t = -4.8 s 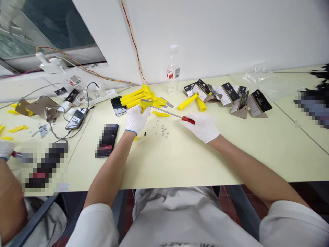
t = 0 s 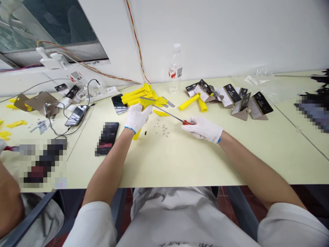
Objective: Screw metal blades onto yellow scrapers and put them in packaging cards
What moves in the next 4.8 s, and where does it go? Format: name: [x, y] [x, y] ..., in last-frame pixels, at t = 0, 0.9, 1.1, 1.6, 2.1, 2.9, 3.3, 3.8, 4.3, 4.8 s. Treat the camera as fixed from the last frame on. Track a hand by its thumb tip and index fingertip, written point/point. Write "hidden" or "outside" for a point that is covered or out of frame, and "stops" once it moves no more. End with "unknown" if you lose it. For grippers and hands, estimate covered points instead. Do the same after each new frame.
right hand: [179, 127]/[187, 128] [181, 120]/[184, 131] [180, 120]/[181, 129] [182, 123]/[186, 126] [180, 120]/[186, 131] [181, 123]/[184, 126] [179, 122]/[182, 129] [179, 125]/[187, 126] [181, 119]/[184, 130] [180, 124]/[186, 127]

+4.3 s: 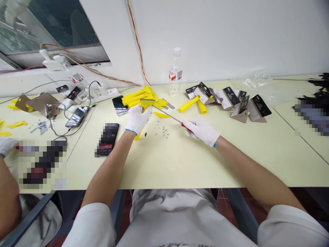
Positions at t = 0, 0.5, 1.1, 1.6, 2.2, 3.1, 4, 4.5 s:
right hand: [181, 121]/[184, 132] [180, 126]/[186, 128] [178, 124]/[187, 132] [182, 123]/[184, 125] [178, 122]/[180, 132] [180, 121]/[180, 130] stops

